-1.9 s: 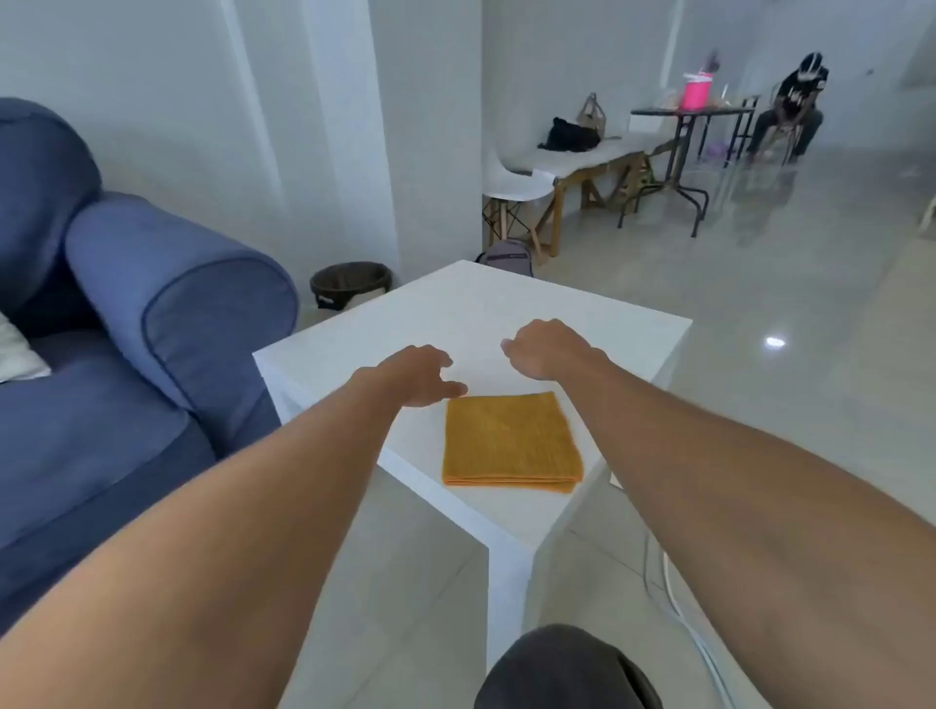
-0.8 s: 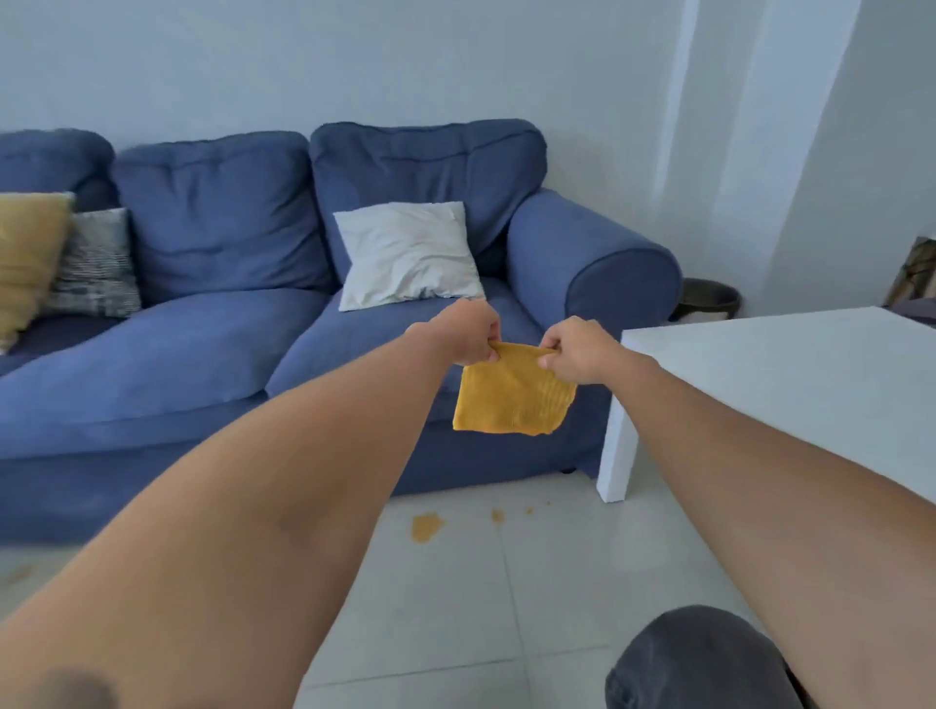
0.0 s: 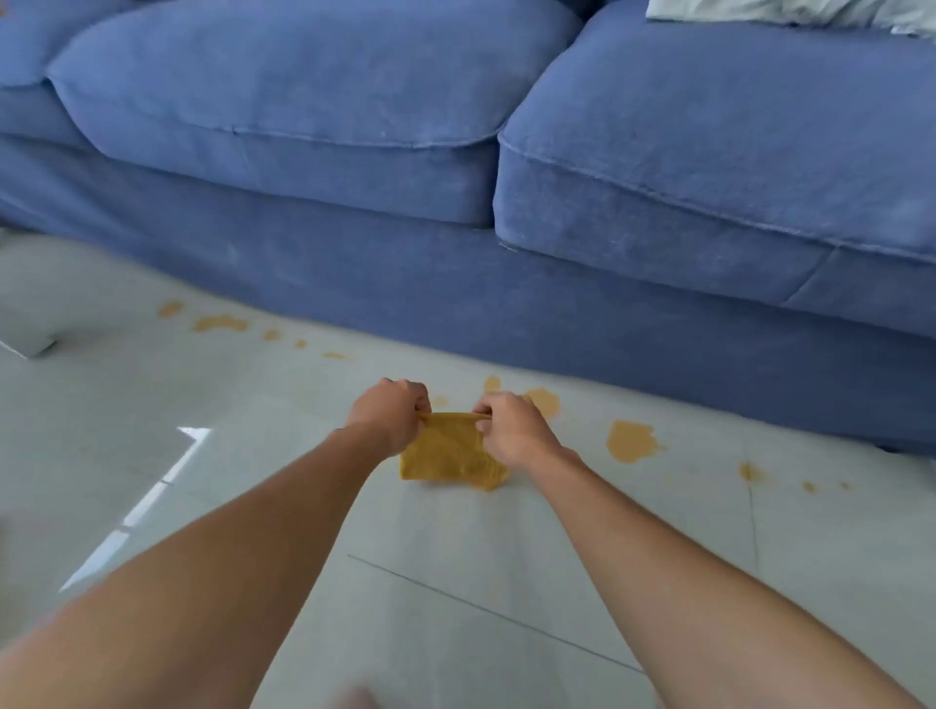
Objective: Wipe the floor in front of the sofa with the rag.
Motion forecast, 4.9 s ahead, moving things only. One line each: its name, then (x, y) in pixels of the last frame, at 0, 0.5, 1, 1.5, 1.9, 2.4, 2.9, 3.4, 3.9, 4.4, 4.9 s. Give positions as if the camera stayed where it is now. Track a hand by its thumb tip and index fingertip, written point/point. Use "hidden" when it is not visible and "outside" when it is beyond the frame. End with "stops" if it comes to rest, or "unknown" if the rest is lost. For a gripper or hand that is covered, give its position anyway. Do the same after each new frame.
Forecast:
folded yellow rag: (452, 450) (442, 404) (443, 393) (429, 462) (463, 389) (471, 488) (516, 402) (532, 516) (560, 413) (546, 502) (720, 492)
left hand: (406, 413)/(426, 414) (392, 424)/(414, 391) (474, 382)/(472, 355) (460, 456)/(463, 420) (495, 380)/(493, 354) (508, 487)/(508, 446) (551, 399)/(543, 370) (571, 525)/(573, 479) (598, 415)/(588, 385) (588, 512)/(587, 468) (767, 514)/(763, 475)
right hand: (482, 423)/(471, 425) (467, 441)/(470, 418) (524, 468)/(534, 437) (545, 481)/(552, 452) (544, 481)/(551, 451) (620, 515)/(637, 488) (609, 519)/(628, 489) (670, 545)/(687, 514) (671, 542)/(687, 511) (758, 580)/(779, 551) (784, 582)/(804, 553)

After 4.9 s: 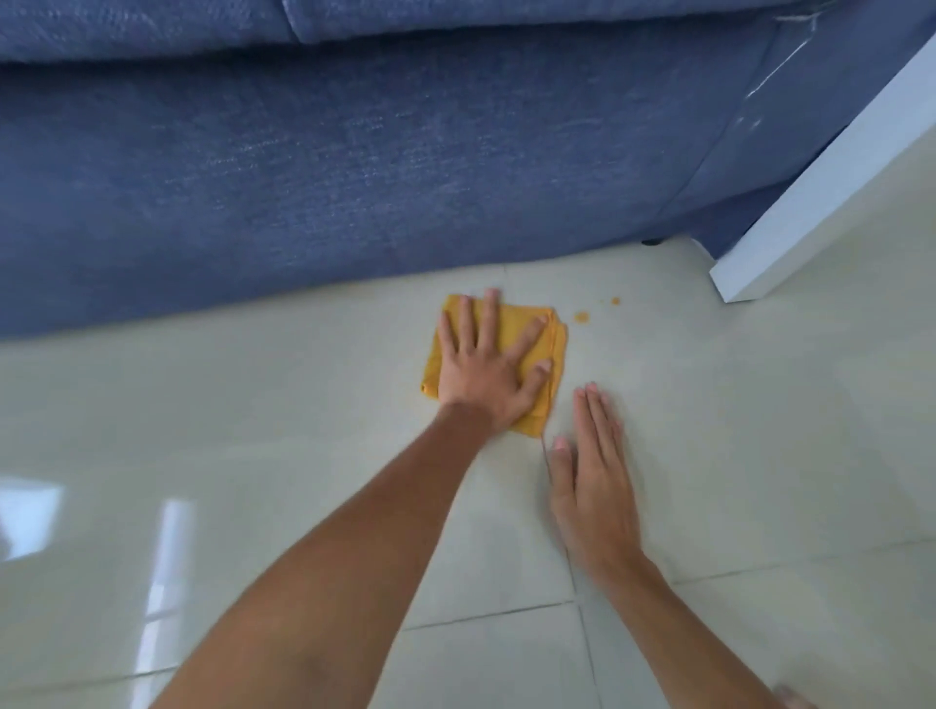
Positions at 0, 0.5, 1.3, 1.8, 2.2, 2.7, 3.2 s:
folded yellow rag: (496, 363) (345, 383) (455, 331) (668, 390) (449, 497) (50, 540) (306, 518)
left hand: (543, 367)/(535, 323) (394, 373)/(379, 327) (506, 326)/(491, 282) (722, 405)/(722, 354) (502, 497)/(497, 432) (114, 511)/(95, 455) (364, 501)/(344, 439)
right hand: (565, 440)/(583, 396) (611, 445)/(630, 406) (700, 426)/(723, 395) (741, 414)/(748, 384) (556, 441)/(578, 401) (372, 492)/(401, 438) (544, 469)/(565, 428)

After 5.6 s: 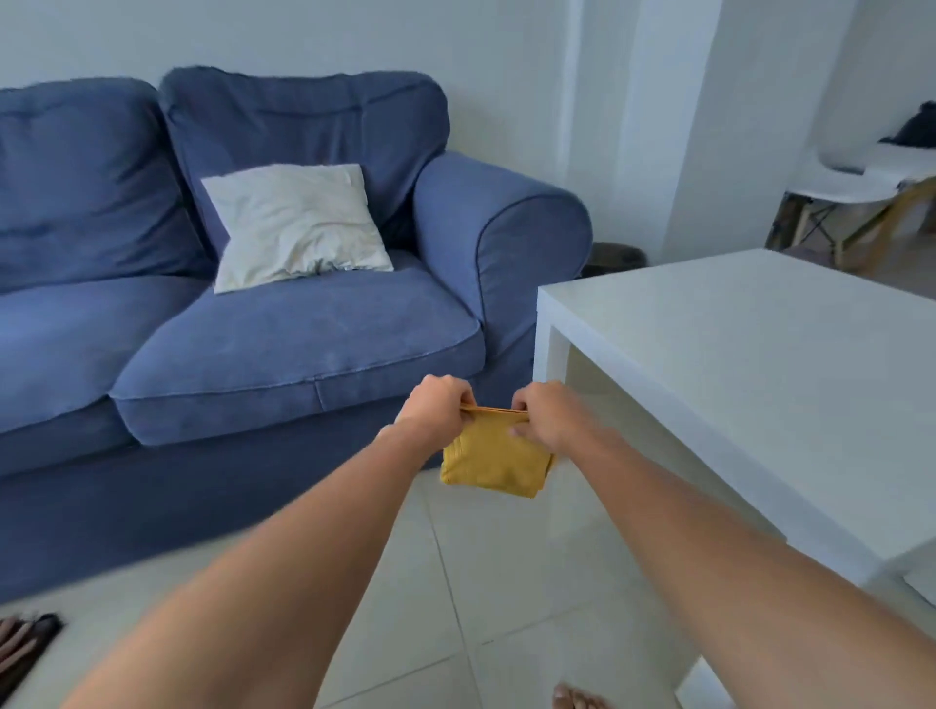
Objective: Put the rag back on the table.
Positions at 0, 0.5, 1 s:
folded yellow rag: (496, 452) (748, 334) (901, 453)
left hand: (457, 413)/(469, 412) (683, 265)/(689, 260) (836, 381)/(822, 371)
right hand: (509, 429)/(513, 418) (782, 285)/(781, 278) outside

